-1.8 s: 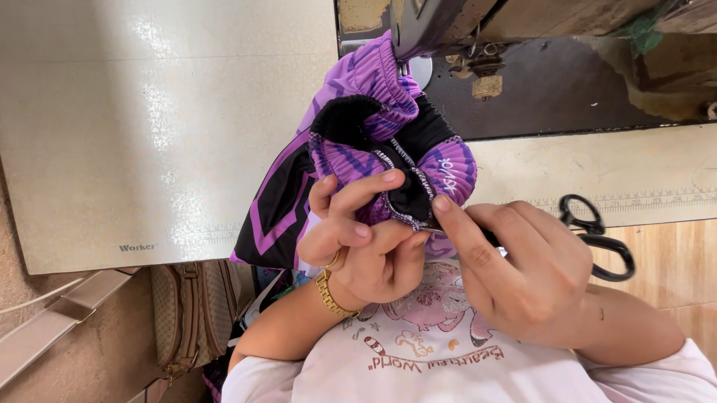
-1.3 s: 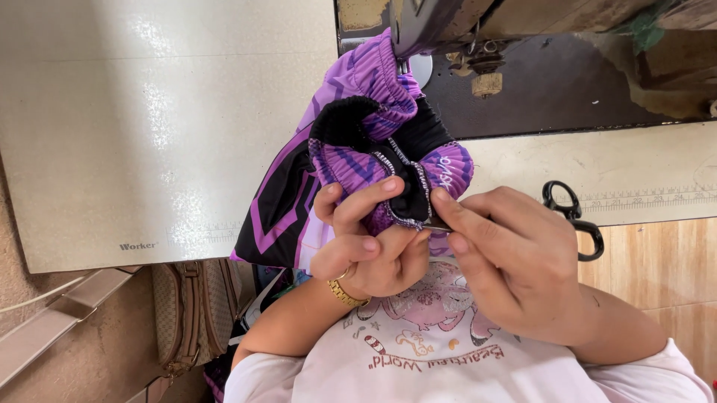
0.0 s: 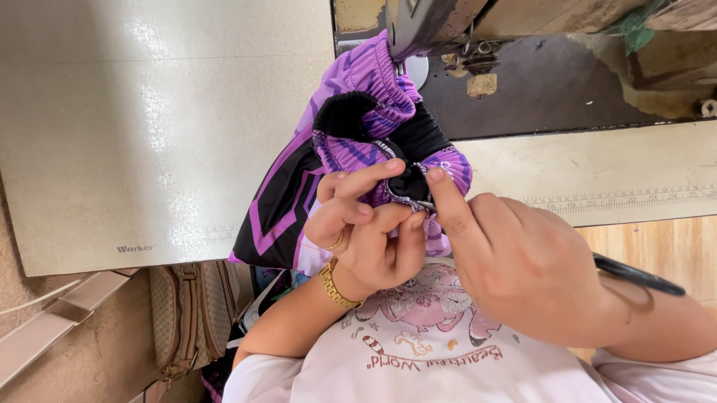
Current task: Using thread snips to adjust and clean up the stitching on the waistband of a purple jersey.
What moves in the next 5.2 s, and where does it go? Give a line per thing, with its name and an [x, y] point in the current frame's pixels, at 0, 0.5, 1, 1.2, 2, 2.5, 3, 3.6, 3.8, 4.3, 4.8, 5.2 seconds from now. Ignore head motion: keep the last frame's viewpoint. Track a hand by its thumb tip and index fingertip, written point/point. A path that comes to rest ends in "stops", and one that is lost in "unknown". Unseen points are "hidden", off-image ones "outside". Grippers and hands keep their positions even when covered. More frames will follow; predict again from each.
black-handled scissors: [560, 252] [531, 241] [550, 248] [561, 241] [493, 187] [487, 179] [561, 226] [575, 238] [544, 222] [541, 213] [563, 211] [500, 186]
left hand: [405, 212]/[410, 216] [406, 218]/[412, 224] [409, 216]/[416, 218] [404, 211]/[403, 216] [416, 204]/[391, 221] [409, 202]/[408, 214] [409, 200]/[407, 213] [414, 204]/[416, 217] [413, 210]/[412, 223] [420, 214]/[413, 230] [414, 211]/[410, 222] [411, 217]/[408, 228]
right hand: [468, 220]/[435, 172] [469, 225]/[435, 190] [463, 225]/[431, 181] [460, 221]/[435, 180] [446, 192]/[430, 196] [491, 153]/[448, 143] [479, 212]/[440, 182] [468, 217]/[438, 187] [472, 218]/[435, 191] [470, 215]/[433, 195] [481, 215]/[436, 201] [446, 196]/[430, 196]

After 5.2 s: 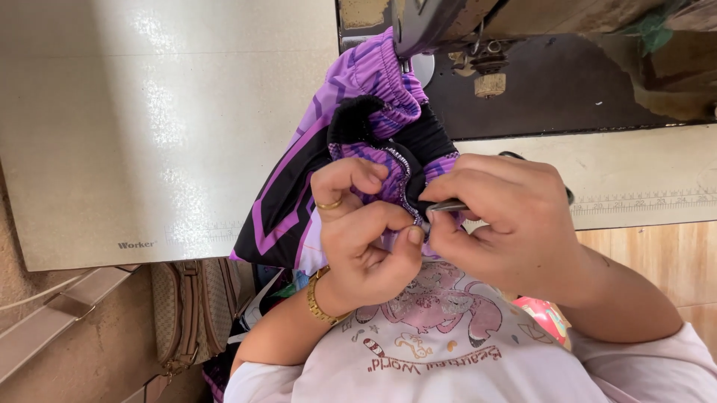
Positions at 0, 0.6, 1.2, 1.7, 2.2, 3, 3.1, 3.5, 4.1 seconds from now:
purple and black jersey shorts: [350, 152] [352, 148] [356, 150] [354, 150] [356, 151] [342, 163] [339, 165] [338, 163] [344, 151]
black-handled scissors: [504, 193] [566, 240] [593, 250] [560, 224] [574, 203] [482, 212] [476, 212] [458, 201] [498, 170]
left hand: [412, 223]/[409, 233] [405, 220]/[406, 226] [422, 225]/[418, 231] [424, 221]/[422, 229] [428, 224]/[425, 228] [390, 236]/[387, 246] [394, 241]/[386, 241] [387, 225]/[372, 231] [391, 220]/[391, 234]
right hand: [448, 202]/[432, 202] [483, 244]/[456, 213] [475, 225]/[451, 198] [470, 229]/[446, 202] [463, 217]/[449, 203] [408, 223]/[402, 198] [406, 217]/[407, 214] [411, 213]/[413, 223] [504, 175]/[474, 180]

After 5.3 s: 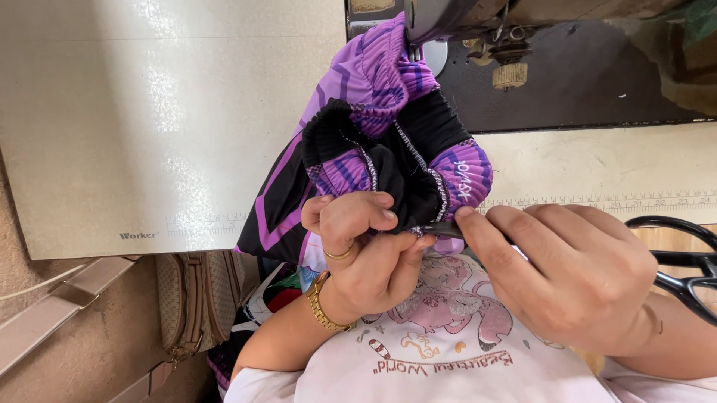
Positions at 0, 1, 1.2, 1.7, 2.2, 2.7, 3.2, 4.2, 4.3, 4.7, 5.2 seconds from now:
purple and black jersey shorts: [361, 154] [364, 154] [363, 154] [361, 154] [352, 165] [385, 174] [404, 182] [373, 156] [376, 153] [385, 157] [367, 170]
black-handled scissors: [594, 252] [567, 247] [544, 230] [549, 164] [538, 180] [559, 152] [558, 135] [570, 232] [567, 218] [568, 201] [588, 184]
left hand: [418, 237]/[412, 244] [425, 242]/[414, 247] [431, 249]/[419, 254] [416, 238]/[395, 251] [384, 229]/[378, 244] [428, 251]/[414, 212] [395, 318]/[472, 204] [388, 195]/[390, 212] [389, 203]/[387, 212] [456, 217]/[447, 171] [386, 262]/[353, 254]
right hand: [484, 225]/[466, 217] [478, 258]/[463, 190] [455, 215]/[451, 216] [483, 167]/[491, 173] [469, 199]/[472, 176] [505, 195]/[497, 174] [505, 156]/[504, 156] [457, 273]/[460, 249] [481, 226]/[459, 236] [477, 205]/[487, 197] [479, 158]/[476, 126]

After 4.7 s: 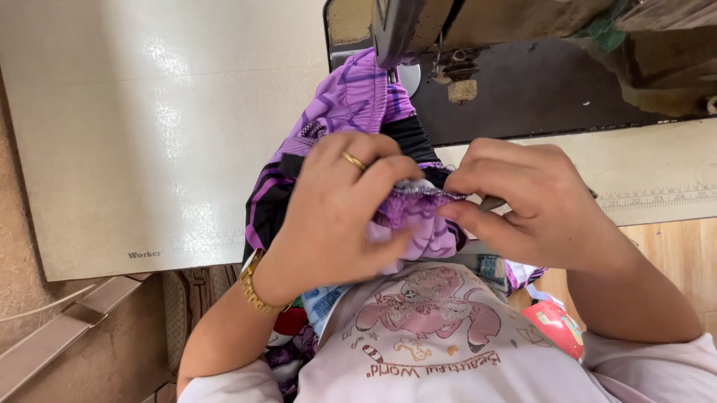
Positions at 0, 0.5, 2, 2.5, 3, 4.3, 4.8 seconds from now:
purple and black jersey shorts: [356, 166] [338, 176] [341, 171] [331, 158] [260, 168] [230, 175] [223, 153]
black-handled scissors: [527, 197] [550, 184] [566, 137] stops
left hand: [422, 215]/[411, 175] [357, 256]/[331, 253] [424, 139]/[379, 68] [389, 110]/[337, 39] [257, 75]/[191, 29] [231, 29]/[219, 46] [243, 31]/[234, 5]
right hand: [440, 204]/[450, 196] [450, 165]/[446, 137] [635, 98]/[620, 108] [576, 146]/[569, 155] unknown

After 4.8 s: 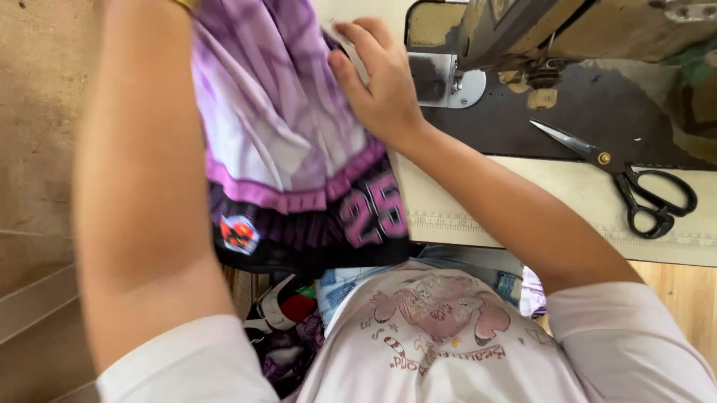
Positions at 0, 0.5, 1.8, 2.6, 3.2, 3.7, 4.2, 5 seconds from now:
purple and black jersey shorts: [297, 129] [333, 98] [329, 119] [340, 127] [348, 128] [354, 124] [352, 123] [345, 116]
right hand: [334, 64]/[338, 45] [407, 144]/[388, 131] [415, 185]/[413, 163] [445, 159]/[451, 161] [448, 200]/[447, 202] [509, 198]/[499, 189] [474, 199]/[462, 207] [505, 258]/[519, 231]

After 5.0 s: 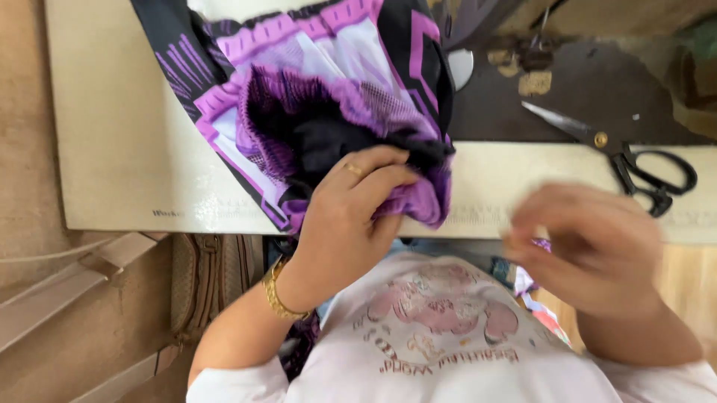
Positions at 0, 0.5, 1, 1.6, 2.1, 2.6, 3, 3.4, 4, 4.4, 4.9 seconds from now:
purple and black jersey shorts: [319, 112] [330, 123] [338, 134] [329, 140] [328, 140] [333, 141] [334, 142] [335, 144] [337, 145] [330, 138] [332, 145]
left hand: [388, 192]/[403, 175] [372, 214]/[372, 219] [396, 207]/[388, 224] [417, 195]/[394, 228] [439, 227]/[404, 236] [432, 194]/[404, 227] [426, 179]/[404, 213] [417, 167]/[407, 199] [447, 241]/[471, 192] [404, 153]/[402, 187] [420, 239]/[414, 178]
right hand: [502, 265]/[518, 234] [462, 177]/[447, 178] [443, 216]/[436, 200] [441, 206]/[442, 202] [470, 194]/[468, 208] [446, 214]/[446, 210] [461, 223]/[456, 233] [461, 232]/[456, 238] [516, 252]/[512, 256] [483, 281]/[483, 285] [433, 204]/[437, 184]

